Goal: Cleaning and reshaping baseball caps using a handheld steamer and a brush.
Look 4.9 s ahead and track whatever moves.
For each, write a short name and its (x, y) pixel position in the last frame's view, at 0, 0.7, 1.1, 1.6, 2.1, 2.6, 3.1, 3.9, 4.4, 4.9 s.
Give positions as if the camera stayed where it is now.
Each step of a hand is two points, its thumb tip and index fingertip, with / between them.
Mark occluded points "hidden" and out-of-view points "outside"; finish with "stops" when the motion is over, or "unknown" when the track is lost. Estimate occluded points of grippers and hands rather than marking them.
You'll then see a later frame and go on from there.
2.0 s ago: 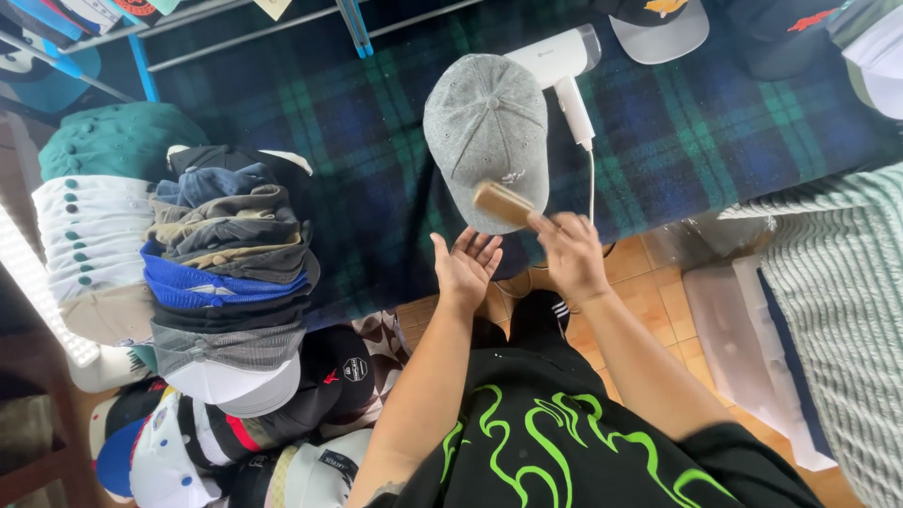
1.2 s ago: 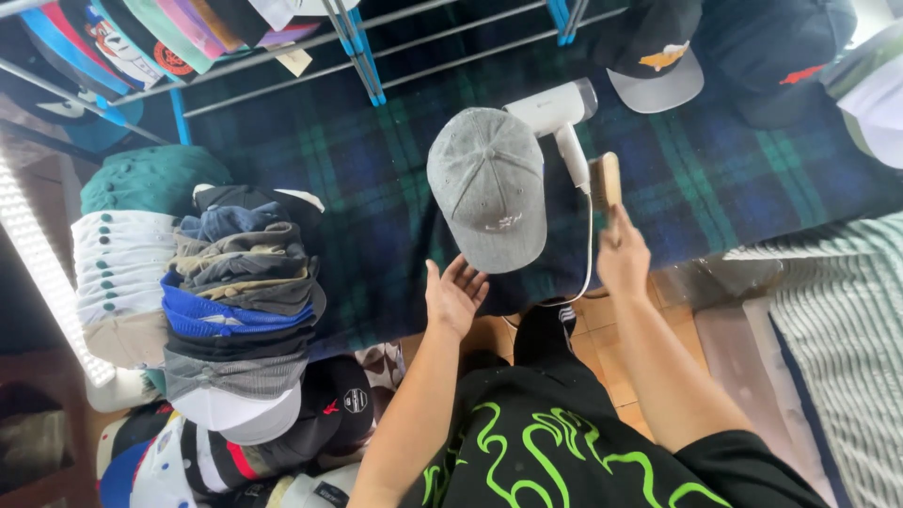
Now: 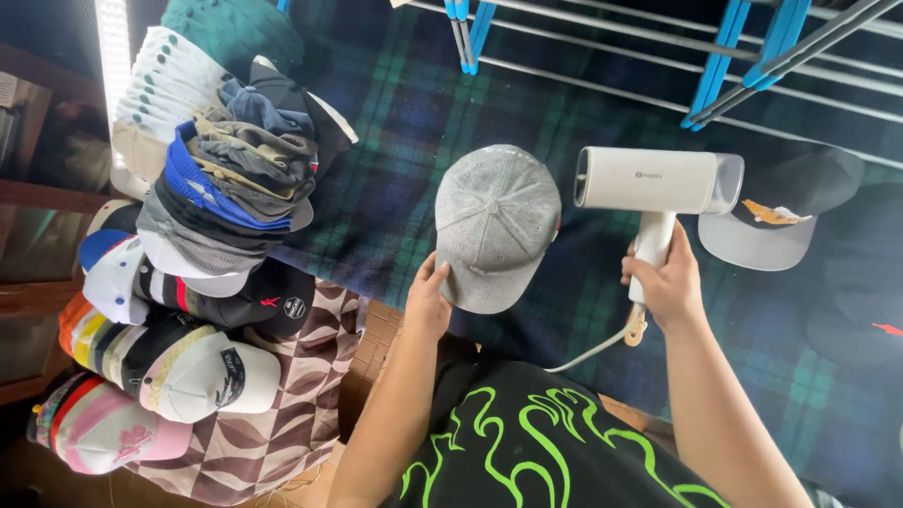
white handheld steamer: (657, 190) (633, 196) (633, 186) (628, 158) (559, 126) (461, 123) (479, 124) (418, 127) (350, 217) (351, 156)
left hand: (446, 263)/(437, 251) (443, 259)/(436, 251) (444, 260)/(437, 251) (444, 266)/(440, 254) (443, 266)/(439, 253) (444, 268)/(444, 257) (441, 276)/(446, 268) (446, 273)/(450, 268) (439, 277)/(448, 272) (436, 286)/(444, 276)
right hand: (628, 261)/(656, 214) (633, 273)/(658, 219) (636, 267)/(657, 209) (654, 231)/(652, 176) (613, 201)/(594, 127) (536, 179)/(498, 118) (546, 175)/(517, 108) (482, 183)/(444, 136) (379, 213)/(386, 213) (370, 151)/(376, 148)

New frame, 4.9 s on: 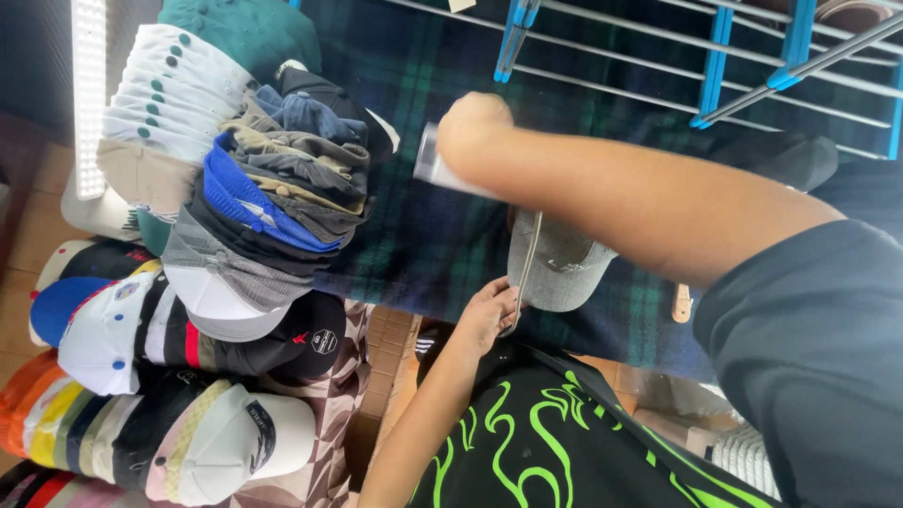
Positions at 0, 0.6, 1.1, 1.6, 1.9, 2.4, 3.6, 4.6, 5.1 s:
white handheld steamer: (439, 161) (597, 72) (694, 140) (705, 169) (697, 201) (693, 209) (656, 304) (476, 263) (526, 300)
left hand: (519, 290)/(514, 280) (526, 290)/(527, 288) (536, 281)/(528, 275) (533, 261)/(523, 252) (543, 260)/(527, 251) (533, 264)/(517, 255) (504, 256)/(511, 264) (438, 241)/(467, 246) (515, 299)/(523, 269)
right hand: (471, 153)/(471, 150) (653, 85)/(622, 41) (720, 198)/(727, 146) (717, 216)/(725, 193) (707, 248)/(703, 232) (691, 258)/(689, 243) (596, 328)/(614, 319) (453, 307)/(476, 281) (514, 343)/(525, 317)

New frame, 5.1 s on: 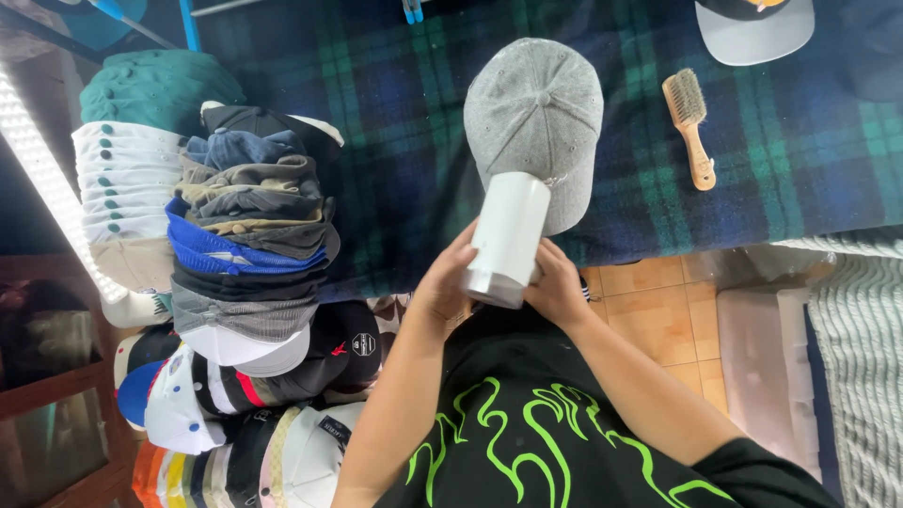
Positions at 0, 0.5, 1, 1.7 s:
white handheld steamer: (508, 238) (643, 194) (642, 212) (636, 213)
left hand: (482, 244)/(492, 209) (548, 229)/(554, 207) (497, 207)/(508, 209) (494, 218)/(504, 209)
right hand: (520, 283)/(519, 254) (592, 212)/(593, 210) (622, 243)/(622, 242) (617, 253)/(614, 256)

